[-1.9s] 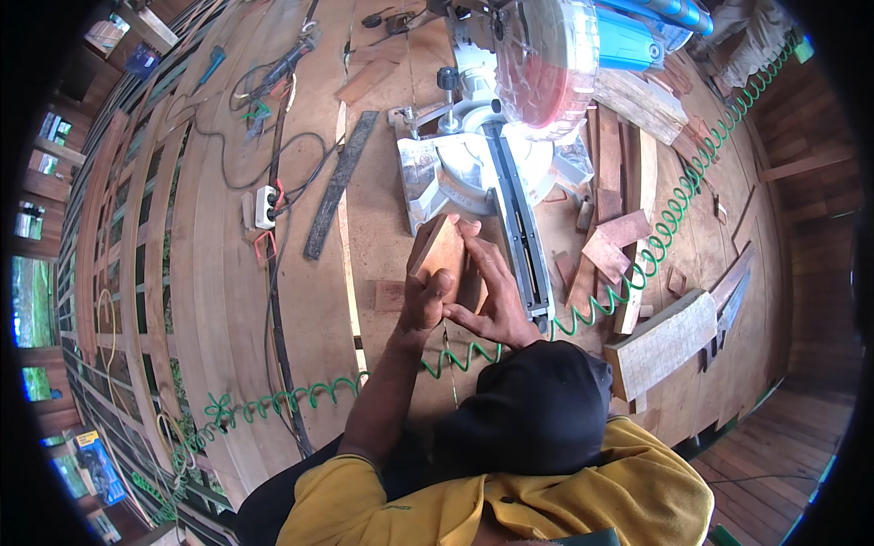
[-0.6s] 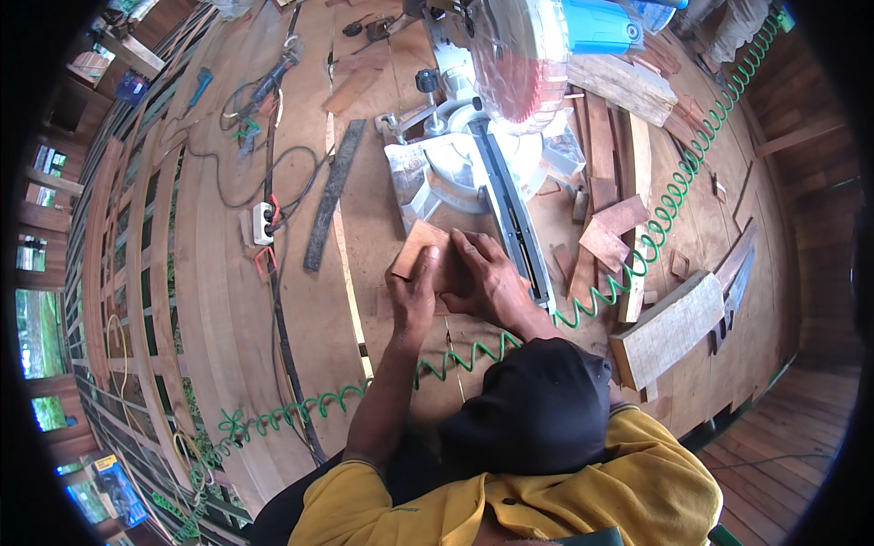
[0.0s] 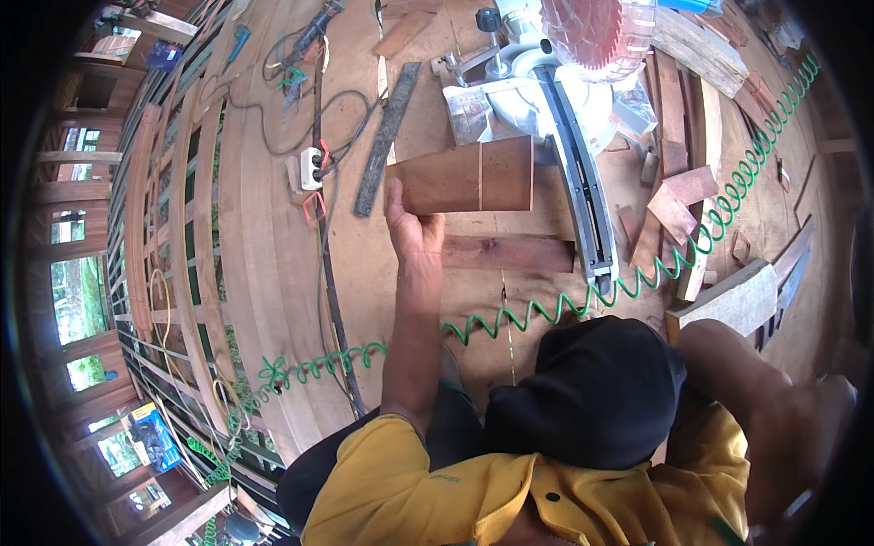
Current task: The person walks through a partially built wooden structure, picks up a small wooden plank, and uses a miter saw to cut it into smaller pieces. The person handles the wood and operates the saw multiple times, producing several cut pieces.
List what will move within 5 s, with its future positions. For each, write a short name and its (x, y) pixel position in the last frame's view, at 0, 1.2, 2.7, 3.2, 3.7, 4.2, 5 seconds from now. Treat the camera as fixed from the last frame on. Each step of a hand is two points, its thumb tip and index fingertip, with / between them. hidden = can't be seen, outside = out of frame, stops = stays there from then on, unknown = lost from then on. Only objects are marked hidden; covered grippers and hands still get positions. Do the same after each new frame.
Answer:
orange-brown wooden plank: (478, 175) (441, 168) (474, 212) (468, 210) (468, 210) (474, 213) (535, 116)
short brown wooden piece: (437, 180) hidden (457, 210) (400, 210) (390, 32) (408, 36) (408, 36)
left hand: (390, 178)/(403, 166) (372, 176)/(353, 163) (464, 232)/(459, 192) (410, 232)/(389, 202) (397, 51)/(358, 47) (445, 251)/(436, 206) (502, 158)/(493, 109)
right hand: (708, 471)/(769, 423) (520, 218)/(508, 205) unknown

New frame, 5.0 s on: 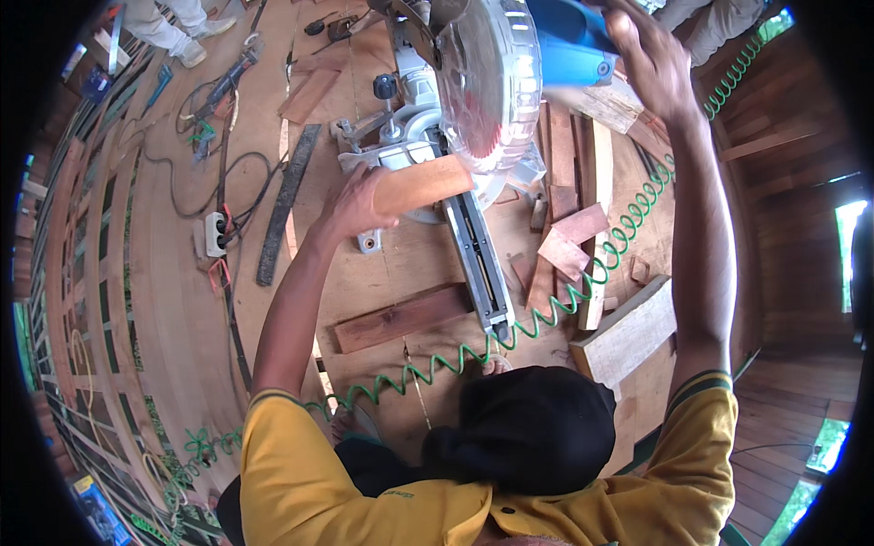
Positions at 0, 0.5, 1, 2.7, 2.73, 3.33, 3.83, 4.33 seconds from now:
orange-brown wooden plank: (419, 184) (409, 167) stops
miter saw with blue handle: (492, 79) (495, 127) (527, 205) (511, 205) (511, 205) (512, 200) (511, 193) (509, 186)
left hand: (393, 221)/(384, 174) (408, 193)/(398, 166) (407, 190)/(396, 167) (396, 192)/(387, 169) stops
right hand: (601, 22)/outside (577, 199)/(581, 97) (621, 266)/(624, 213) (572, 266)/(583, 241) (572, 265)/(582, 241) (572, 263)/(585, 247) (568, 256)/(585, 246) (575, 253)/(584, 237)

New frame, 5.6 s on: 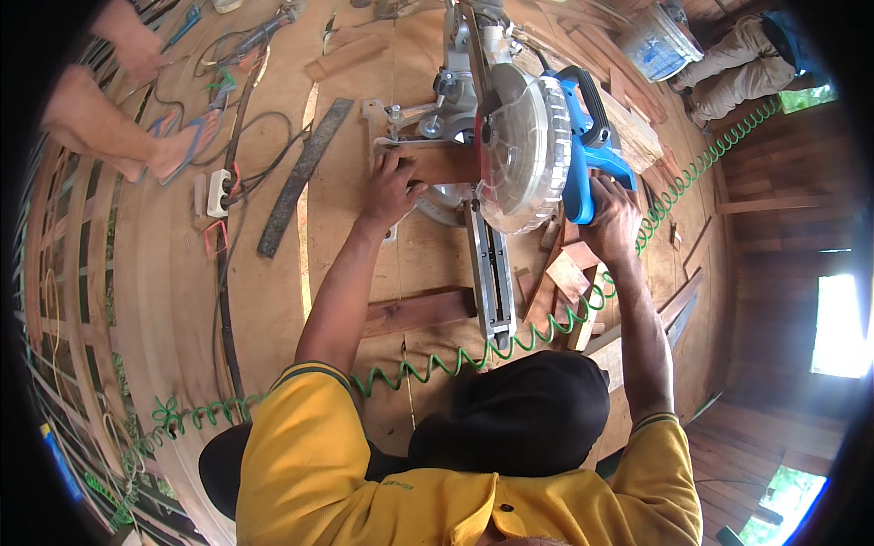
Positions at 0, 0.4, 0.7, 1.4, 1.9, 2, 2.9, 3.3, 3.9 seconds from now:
orange-brown wooden plank: (437, 162) (445, 168) (407, 135) (320, 69) (382, 71) stops
miter saw with blue handle: (522, 147) (558, 115) (576, 88) (549, 79) (545, 76) (566, 89) (577, 71) stops
small square wood offcut: hidden hidden hidden hidden hidden hidden (504, 170) (504, 170) (490, 192)
left hand: (423, 188)/(415, 164) (431, 190)/(424, 163) (397, 196)/(393, 190) (309, 80)/(309, 93) (310, 70)/(300, 81) (318, 79)/(301, 86) (345, 424)/(322, 403) (358, 418)/(336, 393) (377, 433)/(357, 408)
right hand: (581, 203)/(587, 189) (652, 145)/(668, 105) (667, 123)/(689, 60) (638, 106)/(668, 44) (653, 131)/(670, 51) (656, 141)/(674, 64) (621, 302)/(627, 290) (520, 299)/(521, 295) (473, 206)/(490, 194)

